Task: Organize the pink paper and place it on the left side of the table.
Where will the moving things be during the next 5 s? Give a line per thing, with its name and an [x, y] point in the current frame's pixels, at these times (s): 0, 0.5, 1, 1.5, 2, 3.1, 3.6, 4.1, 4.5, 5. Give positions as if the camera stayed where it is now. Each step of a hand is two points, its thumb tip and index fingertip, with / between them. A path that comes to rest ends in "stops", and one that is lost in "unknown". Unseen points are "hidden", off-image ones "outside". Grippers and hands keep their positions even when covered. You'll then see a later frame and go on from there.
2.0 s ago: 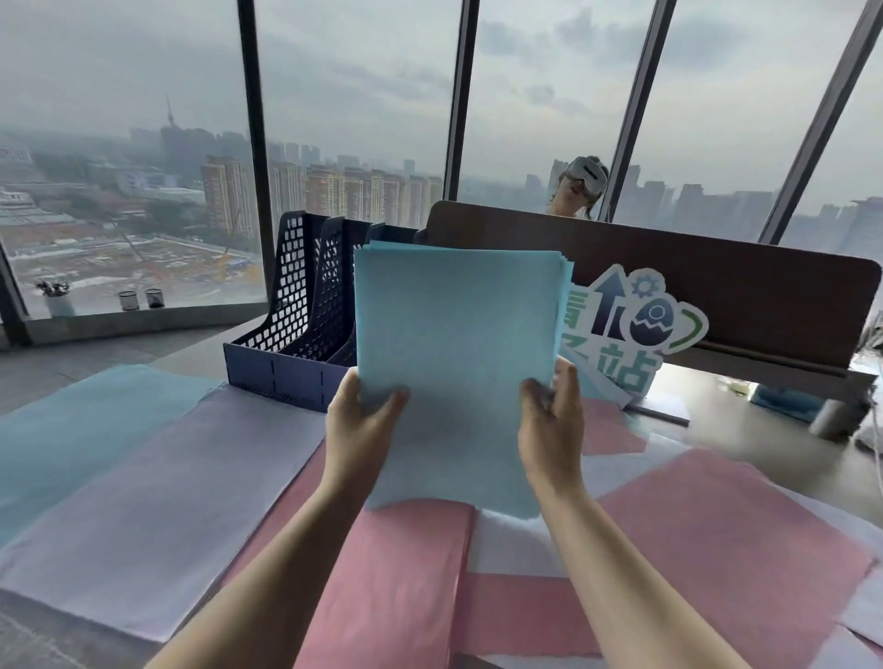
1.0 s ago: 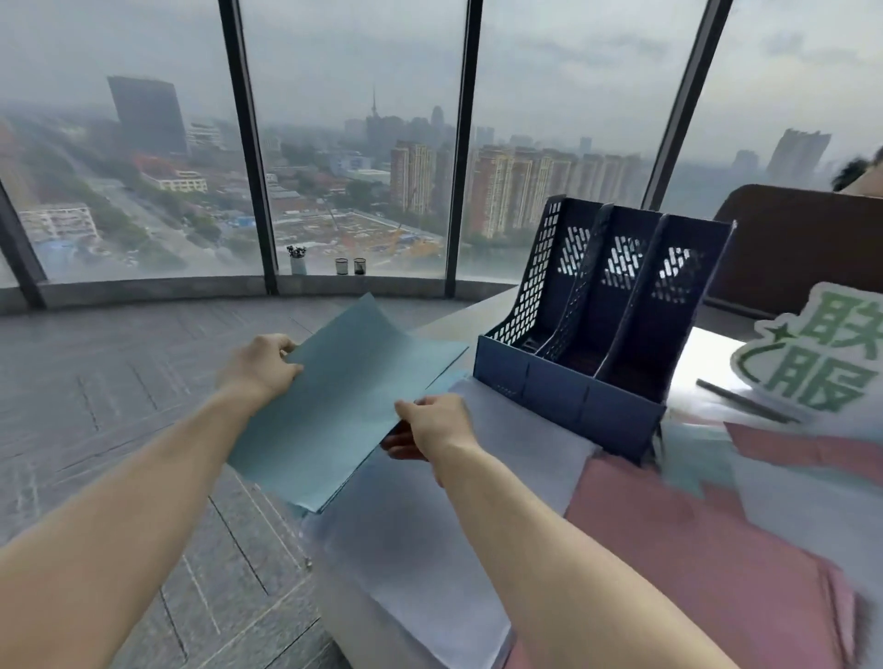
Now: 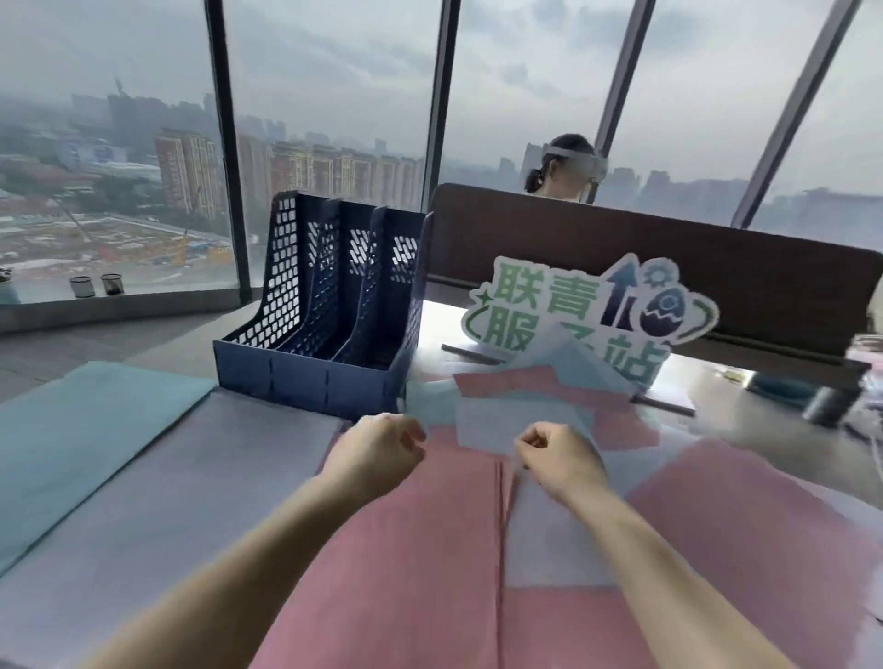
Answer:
pink paper stack: [759, 545] [845, 536] [699, 448] [590, 454] [586, 449] [588, 440] [579, 437] [576, 436] [585, 464] [547, 441]
left hand: [418, 447]/[424, 436] [591, 489]/[592, 487] [561, 460]/[555, 448] [489, 452]/[482, 439] [488, 455]/[483, 443] [484, 450]/[482, 442] [470, 454]/[477, 439] [485, 417]/[487, 433] [485, 452]/[473, 440] [456, 451]/[451, 440]
right hand: [522, 448]/[522, 459] [672, 550]/[673, 504] [622, 520]/[595, 492] [607, 447]/[610, 415] [612, 438]/[624, 417] [736, 319]/[727, 325] [694, 390]/[688, 374] [604, 467]/[588, 453] [589, 450]/[583, 446] [625, 409]/[630, 410]

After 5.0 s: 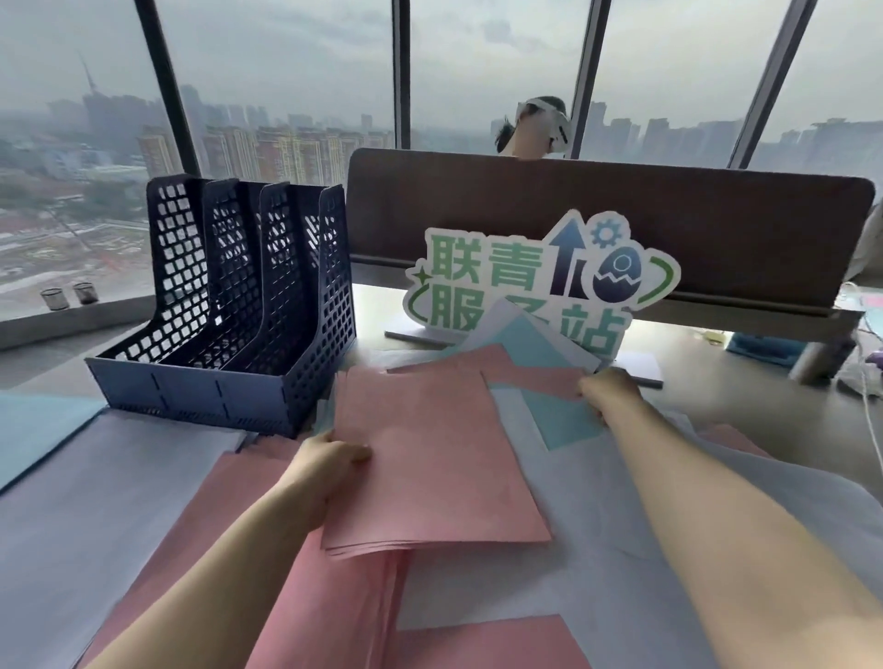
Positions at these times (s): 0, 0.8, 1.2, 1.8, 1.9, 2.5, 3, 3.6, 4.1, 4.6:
pink paper stack: [428, 458] [431, 469] [435, 468] [427, 454] [423, 449] [460, 397] [449, 322] [443, 355] [271, 544] [250, 643]
left hand: [369, 460]/[368, 447] [368, 459]/[370, 445] [368, 459]/[368, 444] [361, 462]/[365, 436] [354, 460]/[362, 434] [338, 386]/[353, 362] [387, 351]/[380, 315] [402, 396]/[401, 397] [185, 533]/[212, 504] [169, 622]/[157, 528]
right hand: [580, 389]/[588, 389] [486, 371]/[511, 368] [501, 371]/[504, 369] [540, 207]/[542, 226] [539, 176]/[545, 197] [537, 267]/[535, 273] [551, 235]/[573, 218] [505, 384]/[491, 369] [395, 533]/[394, 547] [378, 621]/[401, 653]

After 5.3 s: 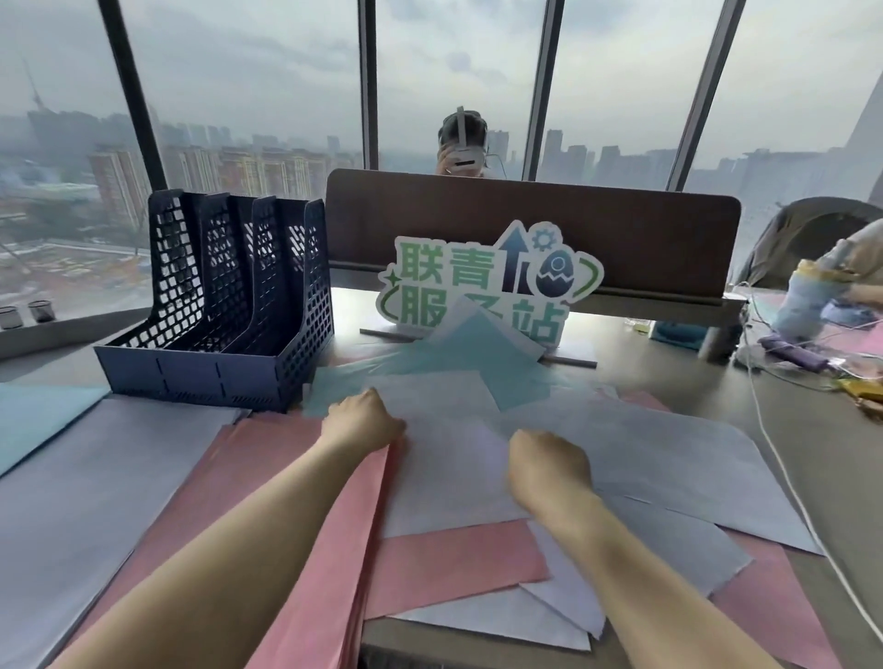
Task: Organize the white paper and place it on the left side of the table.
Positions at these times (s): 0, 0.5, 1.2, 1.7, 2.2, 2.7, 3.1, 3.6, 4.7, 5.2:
white paper stack: [444, 462] [448, 444] [443, 440] [441, 439] [466, 376] [491, 431] [478, 447] [481, 473] [463, 466] [462, 464]
left hand: [400, 425]/[376, 408] [395, 414]/[373, 405] [386, 391]/[369, 388] [381, 391]/[367, 388] [441, 317]/[447, 327] [440, 404]/[444, 398] [404, 411]/[410, 412] [450, 430]/[448, 412] [396, 435]/[401, 427] [393, 436]/[399, 424]
right hand: [536, 459]/[526, 453] [510, 425]/[514, 442] [504, 415]/[508, 429] [508, 419]/[510, 431] [514, 370]/[518, 392] [533, 438]/[532, 408] [585, 420]/[581, 414] [470, 377]/[457, 392] [585, 409]/[589, 409] [667, 341]/[657, 347]

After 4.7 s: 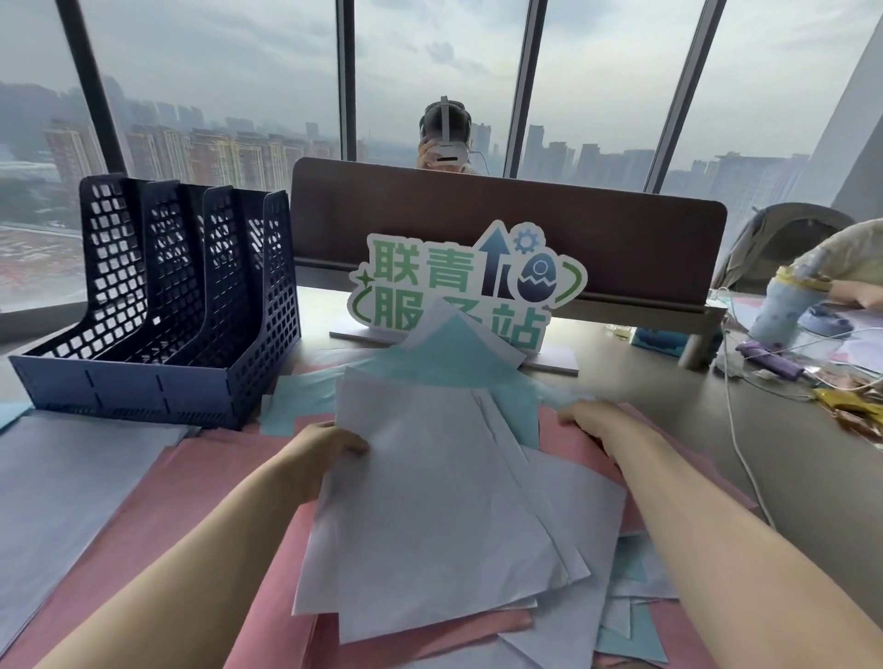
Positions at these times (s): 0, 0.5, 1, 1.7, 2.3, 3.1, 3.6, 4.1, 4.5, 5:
white paper stack: [435, 503] [433, 500] [425, 487] [398, 458] [375, 486] [377, 473] [426, 295] [441, 360] [175, 446] outside
left hand: [363, 456]/[369, 446] [360, 456]/[368, 443] [353, 454]/[360, 437] [327, 427]/[331, 408] [296, 455]/[304, 434] [325, 433]/[324, 407] [358, 268]/[348, 251] [387, 360]/[384, 354] [143, 383]/[152, 384] outside
right hand: [567, 425]/[572, 424] [654, 356]/[643, 361] [659, 353]/[662, 335] [541, 446]/[546, 453] [608, 364]/[603, 368] [453, 430]/[451, 436] [511, 304]/[507, 300] [498, 373]/[498, 353] [320, 410]/[306, 421] [50, 547]/[46, 564]

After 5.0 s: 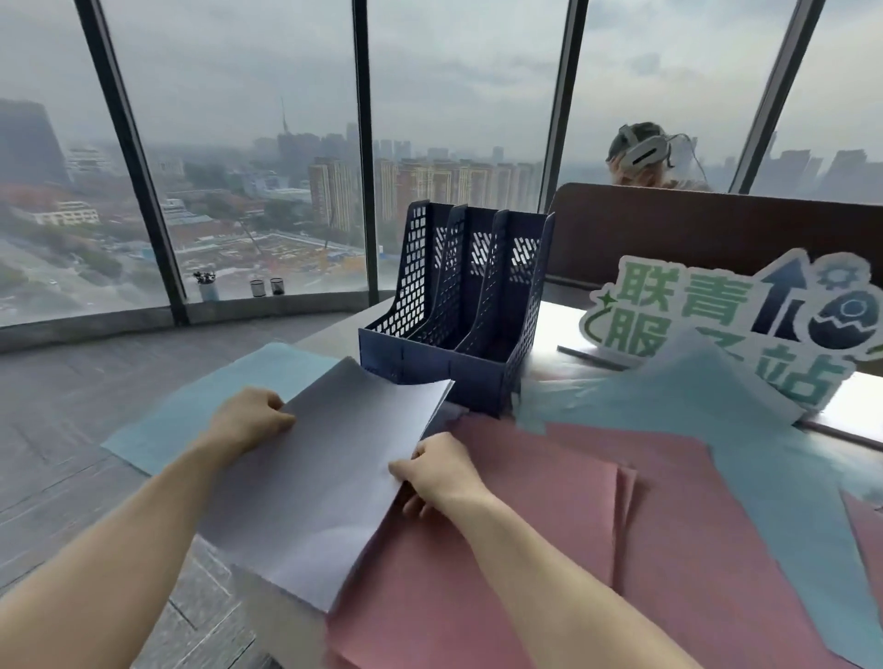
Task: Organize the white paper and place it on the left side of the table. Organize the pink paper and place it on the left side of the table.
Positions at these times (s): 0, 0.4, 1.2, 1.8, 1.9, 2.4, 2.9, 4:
white paper stack: [328, 476] [387, 463] stops
pink paper stack: [697, 552] [697, 552] [722, 565] [772, 517] [742, 527] [713, 530] [714, 520] [756, 507]
left hand: [286, 427]/[282, 430] [355, 417]/[355, 397] [640, 490]/[642, 475] [659, 446]/[661, 449] [631, 456]/[636, 459] [624, 464]/[617, 461] [611, 465]/[612, 461] [657, 468]/[654, 449]
right hand: [400, 472]/[404, 484] [460, 432]/[469, 456] [731, 507]/[737, 516] outside outside outside outside outside

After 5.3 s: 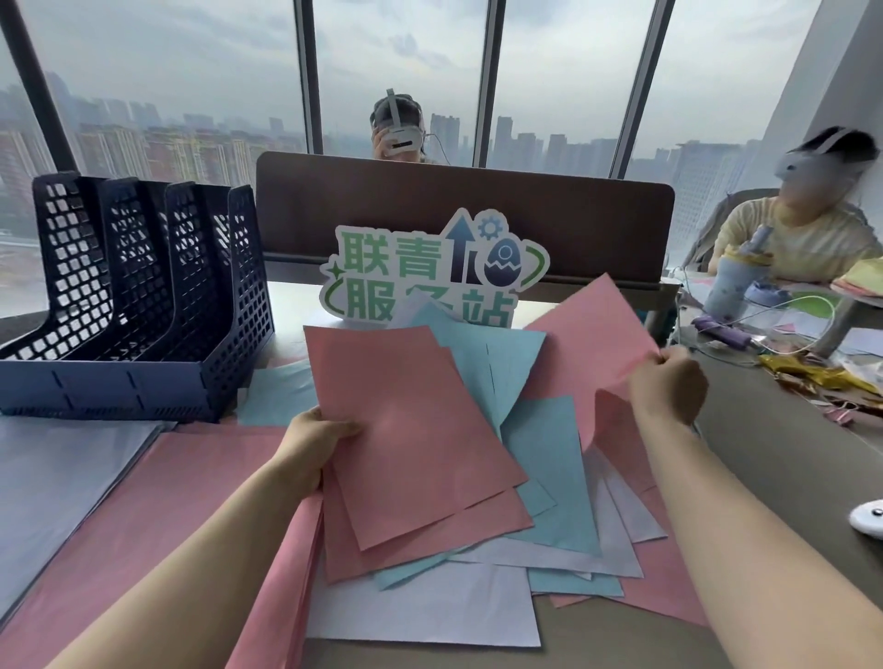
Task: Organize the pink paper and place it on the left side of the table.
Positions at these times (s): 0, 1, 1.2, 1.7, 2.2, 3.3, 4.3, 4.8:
pink paper stack: [411, 444] [412, 446] [401, 436] [444, 436] [452, 444] [449, 442] [446, 362] [439, 336]
left hand: [364, 434]/[361, 417] [352, 387]/[350, 402] [365, 423]/[357, 414] [399, 428]/[399, 396] [407, 434]/[407, 406] [404, 435]/[402, 405] [364, 320]/[386, 312] [408, 330]/[386, 315]
right hand: [663, 360]/[657, 360] [459, 431]/[454, 429] [428, 465]/[431, 475] [605, 438]/[652, 433] [631, 440]/[658, 438] [705, 376]/[703, 380] [519, 302]/[513, 301] [502, 304]/[521, 283]

